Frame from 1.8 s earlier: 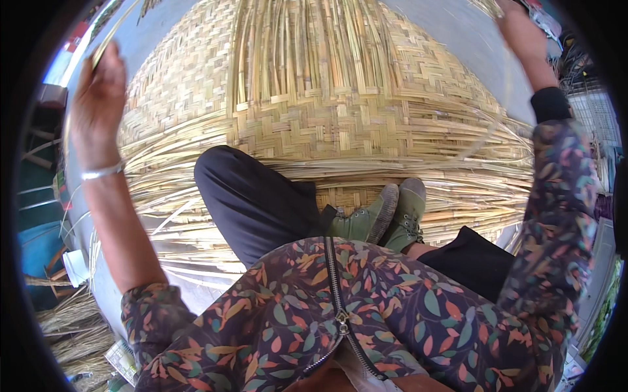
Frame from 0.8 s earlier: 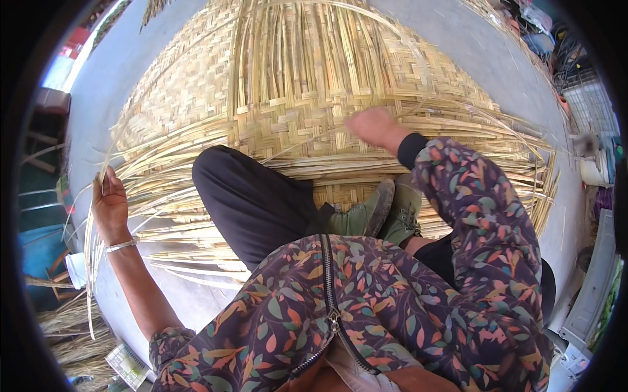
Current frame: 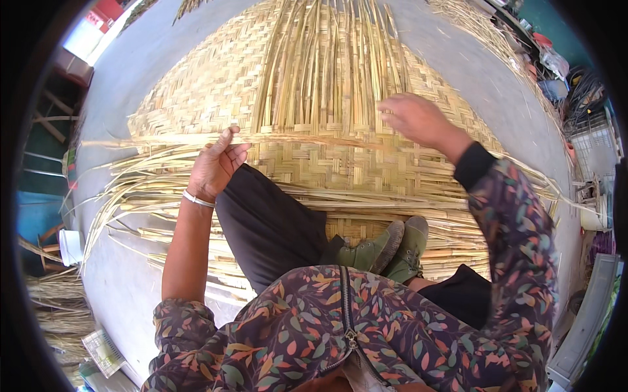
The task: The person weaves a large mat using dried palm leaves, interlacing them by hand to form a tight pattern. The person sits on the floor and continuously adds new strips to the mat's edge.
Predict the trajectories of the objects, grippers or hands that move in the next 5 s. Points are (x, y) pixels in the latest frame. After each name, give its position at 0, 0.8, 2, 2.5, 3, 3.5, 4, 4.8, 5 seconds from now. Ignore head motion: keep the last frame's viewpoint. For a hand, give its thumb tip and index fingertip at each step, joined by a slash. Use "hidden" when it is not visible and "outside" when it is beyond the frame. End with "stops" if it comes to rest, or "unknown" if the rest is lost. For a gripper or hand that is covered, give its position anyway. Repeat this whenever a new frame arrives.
long dried palm leaf strip: (324, 140) (378, 87) (340, 91) (340, 95) (345, 110) (342, 104) (332, 92) (313, 114) (313, 114)
left hand: (222, 131)/(234, 130) (292, 100)/(289, 98) (294, 95)/(290, 100) (292, 99)/(290, 99) (296, 66)/(307, 77) (301, 64)/(306, 69) (254, 81)/(256, 81) (218, 118)/(216, 122) (207, 121)/(205, 124)
right hand: (390, 118)/(386, 110) (381, 98)/(381, 102) (335, 90)/(336, 94) (334, 93)/(336, 96) (338, 94)/(336, 96) (327, 98)/(322, 101) (340, 99)/(343, 103) (360, 112)/(370, 113) (363, 111)/(373, 112)

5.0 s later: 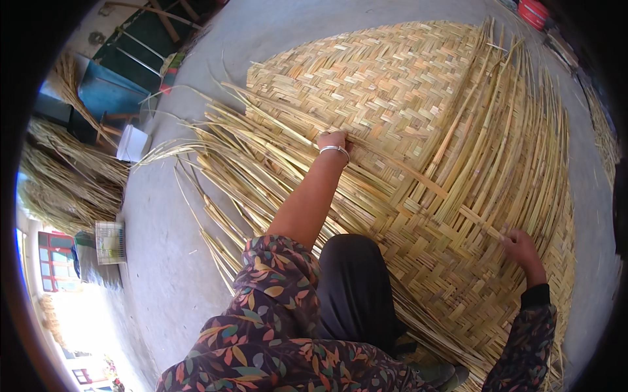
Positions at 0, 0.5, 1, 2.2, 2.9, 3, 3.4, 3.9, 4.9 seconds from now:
long dried palm leaf strip: (461, 210) (459, 209) (464, 215) (426, 203) (429, 213) stops
left hand: (346, 128)/(341, 130) (306, 110)/(288, 107) (432, 184)/(421, 176) (351, 136)/(355, 137) (417, 165)/(408, 162) (417, 163)/(405, 160) (416, 161)/(403, 158) (409, 159)/(398, 159) (418, 160)/(420, 157)
right hand: (503, 238)/(509, 243) (495, 239)/(499, 243) (494, 235)/(498, 236) (422, 199)/(424, 199) (429, 191)/(433, 195) (430, 192)/(433, 195) (431, 193)/(434, 196) (428, 191)/(433, 196) (432, 196)/(435, 198)

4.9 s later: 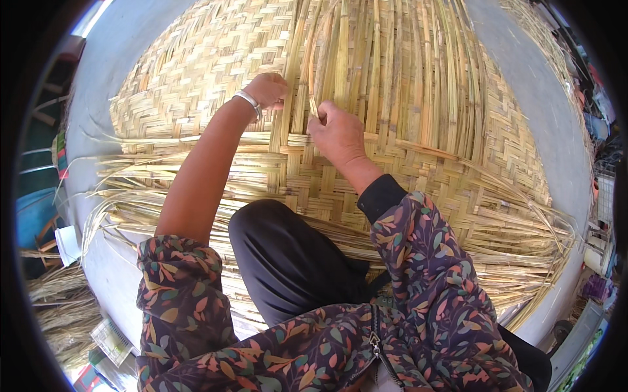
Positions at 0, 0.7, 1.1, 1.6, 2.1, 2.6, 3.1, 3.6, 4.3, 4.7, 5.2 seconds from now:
long dried palm leaf strip: (329, 135) (330, 135) (327, 132) (321, 129) (323, 130) (325, 133) (367, 135) (404, 139) (437, 155) (429, 126) (408, 116)
left hand: (288, 93)/(290, 89) (303, 103)/(300, 100) (289, 100)/(294, 95) (217, 93)/(239, 97) (176, 120)/(188, 111) (210, 120)/(208, 120) (255, 125)/(239, 105) (387, 131)/(390, 116) (426, 154)/(420, 147) (422, 125)/(415, 117) (417, 124)/(409, 116)
right hand: (315, 120)/(321, 120) (316, 118)/(323, 117) (311, 126)/(313, 122) (309, 129)/(309, 123) (314, 128)/(312, 123) (317, 145)/(313, 135) (321, 172)/(313, 156) (475, 153)/(464, 148) (509, 127)/(501, 121) (465, 92)/(469, 78) (450, 110)/(454, 106)

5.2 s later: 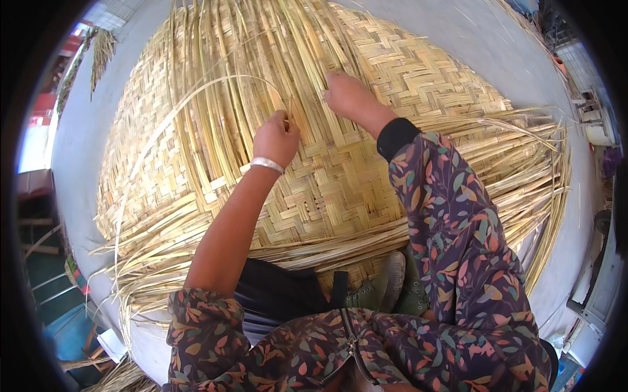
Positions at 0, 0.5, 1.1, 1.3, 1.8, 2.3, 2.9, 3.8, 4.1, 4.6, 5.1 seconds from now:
long dried palm leaf strip: (286, 122) (320, 128) (328, 137) (335, 145) (325, 115) (332, 131) (308, 119) (281, 118) (285, 115) (284, 116) (282, 127)
left hand: (294, 125)/(289, 121) (322, 134)/(319, 129) (328, 143)/(326, 137) (329, 150)/(330, 143) (321, 123)/(319, 124) (327, 129)/(321, 126) (309, 128)/(298, 130) (289, 121)/(287, 119) (290, 122)/(289, 121) (291, 122)/(289, 121) (287, 117)/(286, 120)
right hand: (323, 89)/(330, 82) (305, 30)/(280, 46) (287, 6)/outside (338, 21)/(360, 15) (442, 9)/(429, 16) (522, 122)/(497, 116) (450, 120)/(462, 113) (300, 103)/(301, 99) (294, 100)/(302, 99) (287, 106)/(290, 104) (288, 109)/(285, 107)

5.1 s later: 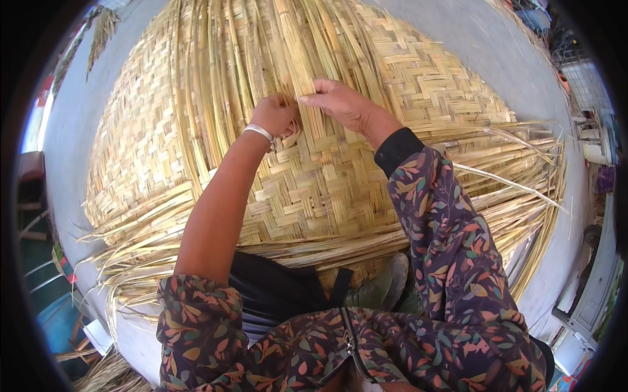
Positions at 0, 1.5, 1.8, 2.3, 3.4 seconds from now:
long dried palm leaf strip: (290, 118) (329, 133) (336, 129) (349, 128) (331, 128)
left hand: (297, 107)/(295, 111) (293, 106)/(285, 108) (297, 101)/(292, 89) (351, 129)/(342, 127) (326, 117)/(320, 108)
right hand: (302, 100)/(297, 97) (340, 126)/(349, 126) (349, 121)/(350, 123) (367, 92)/(365, 98) (342, 98)/(343, 96)

